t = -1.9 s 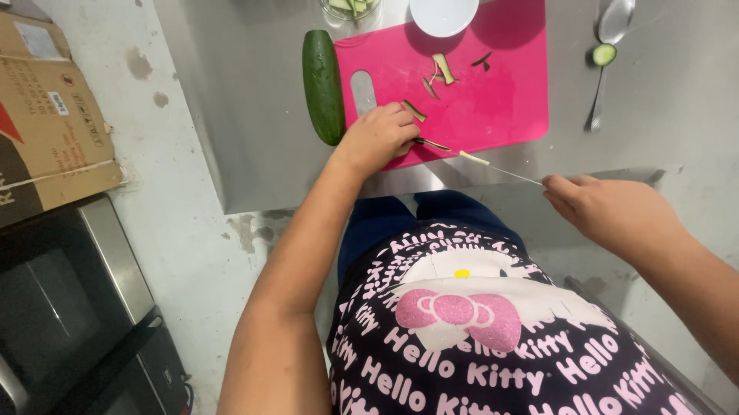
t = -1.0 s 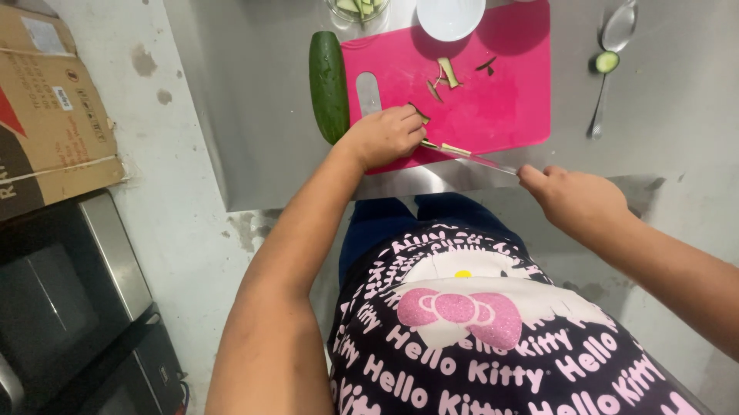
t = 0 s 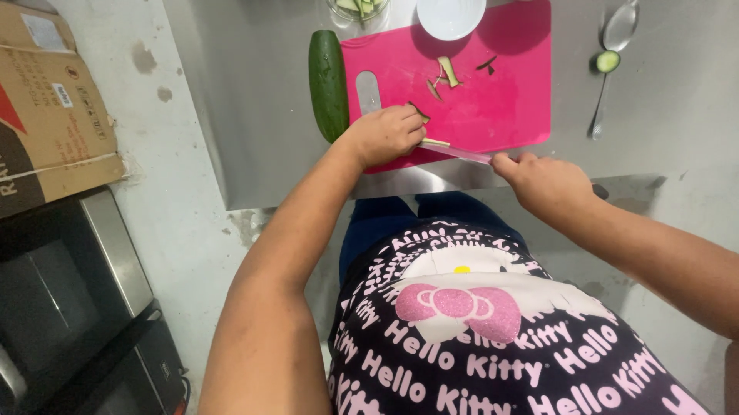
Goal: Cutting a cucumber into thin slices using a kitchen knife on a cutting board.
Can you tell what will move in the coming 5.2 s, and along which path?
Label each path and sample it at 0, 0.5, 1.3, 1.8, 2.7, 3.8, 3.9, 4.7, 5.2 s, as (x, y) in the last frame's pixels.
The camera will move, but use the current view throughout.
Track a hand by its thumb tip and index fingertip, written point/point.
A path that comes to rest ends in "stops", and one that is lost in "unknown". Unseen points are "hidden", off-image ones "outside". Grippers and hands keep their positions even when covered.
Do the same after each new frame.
kitchen knife with red and black handle: (476, 158) (472, 153) (489, 153) (515, 118) (535, 123) (526, 134) (525, 132) (599, 162) (579, 177)
glass bowl of cucumber strips: (357, 6) (357, 6) (357, 6) (357, 6) (357, 6) outside outside (476, 138) (482, 140)
pale cucumber slice: (436, 142) (436, 140) (443, 144) (461, 111) hidden hidden hidden hidden hidden
pale cucumber slice: hidden hidden hidden hidden (499, 64) (482, 79) (481, 80) (516, 127) (475, 133)
left hand: (421, 131)/(417, 134) (421, 129)/(417, 133) (389, 128)/(413, 114) (414, 150)/(410, 133) (449, 118)/(457, 103) outside outside (458, 124)/(445, 121) (487, 164)/(489, 163)
right hand: (524, 175)/(509, 165) (520, 166)/(503, 158) (518, 163)/(530, 153) (545, 150)/(562, 157) (553, 166)/(559, 150) (546, 175)/(551, 159) (547, 175)/(554, 155) (625, 191)/(649, 170) (601, 205)/(618, 180)

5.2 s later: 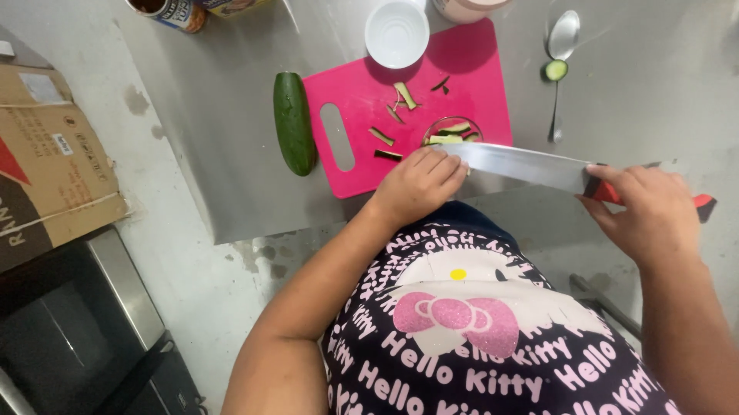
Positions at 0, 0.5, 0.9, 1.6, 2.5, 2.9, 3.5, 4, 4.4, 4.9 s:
kitchen knife with red and black handle: (557, 172) (539, 137) (531, 136) (526, 138) (525, 138) (525, 130) (509, 117) (500, 109) (501, 111) (500, 115)
dark-skinned cucumber strip: (388, 154) (388, 154) (388, 154) (388, 154) (388, 154) (388, 154) (392, 154) (395, 154) (416, 149) (429, 166)
bunch of thin cucumber strips: (402, 99) hidden hidden hidden (438, 145) hidden hidden hidden hidden hidden
left hand: (459, 168)/(462, 167) (401, 111)/(411, 92) (408, 119)/(419, 97) (400, 121)/(410, 103) (439, 149)/(443, 129) (381, 134)/(382, 125) (442, 154)/(441, 146) (385, 154)/(383, 152) (409, 154)/(406, 138) (435, 187)/(426, 157)
right hand: (582, 197)/(594, 171) (559, 188)/(574, 160) (553, 186)/(564, 159) (549, 186)/(560, 159) (549, 186)/(559, 159) (544, 182)/(555, 154) (520, 175)/(530, 144) (505, 172)/(516, 142) (511, 169)/(528, 136) (476, 184)/(478, 149)

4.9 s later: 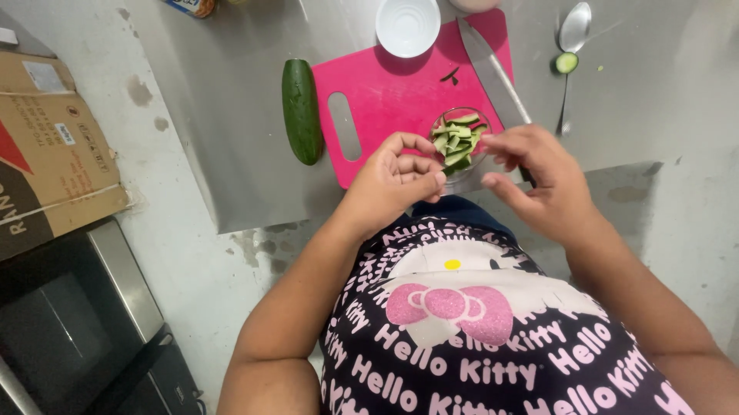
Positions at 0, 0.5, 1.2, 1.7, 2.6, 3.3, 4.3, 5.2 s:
kitchen knife with red and black handle: (507, 104) (507, 104) (507, 104) (507, 104) (571, 148) (490, 149) (426, 144) (431, 144)
dark-skinned cucumber strip: (439, 157) (459, 179) (458, 172) (453, 171) (377, 131) (386, 108) (390, 110) (398, 111)
left hand: (440, 180)/(431, 150) (440, 184)/(437, 156) (461, 180)/(454, 154) (463, 175)/(453, 154) (386, 146)/(378, 112) (397, 125)/(381, 92) (388, 108)/(388, 100) (399, 119)/(391, 112)
right hand: (482, 177)/(485, 141) (474, 180)/(476, 169) (474, 177)/(469, 182) (495, 171)/(481, 176) (591, 204)/(589, 182) (523, 192)/(523, 178) (453, 190)/(447, 149) (457, 188)/(450, 149)

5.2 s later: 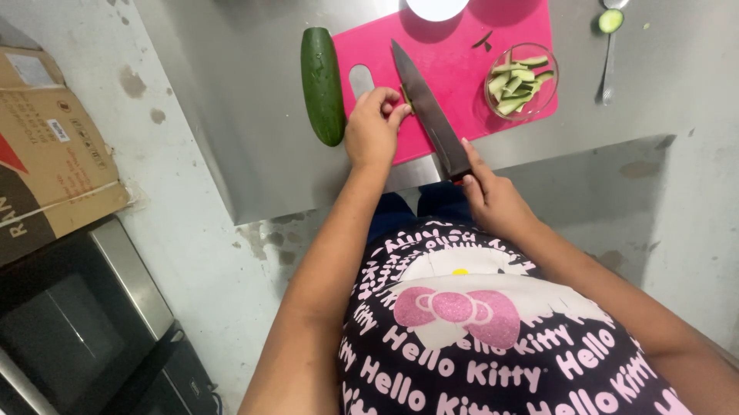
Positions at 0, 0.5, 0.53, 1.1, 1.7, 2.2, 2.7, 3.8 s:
kitchen knife with red and black handle: (442, 136) (442, 138) (442, 139) (439, 141) (433, 139) (472, 136) (577, 122) (538, 99)
glass bowl of cucumber strips: (521, 83) (521, 83) (521, 83) (521, 83) (521, 83) (521, 83) (521, 83) (466, 101)
left hand: (407, 107)/(399, 100) (405, 106)/(401, 105) (406, 107)/(401, 105) (409, 110)/(401, 106) (417, 117)/(403, 116) (396, 116)/(386, 119) (372, 100)/(375, 92) (439, 100)/(426, 101)
right hand: (468, 181)/(461, 140) (470, 181)/(459, 141) (469, 180)/(459, 140) (461, 181)/(452, 142) (458, 185)/(450, 144) (498, 194)/(498, 152) (580, 184)/(596, 148) (549, 155)/(555, 118)

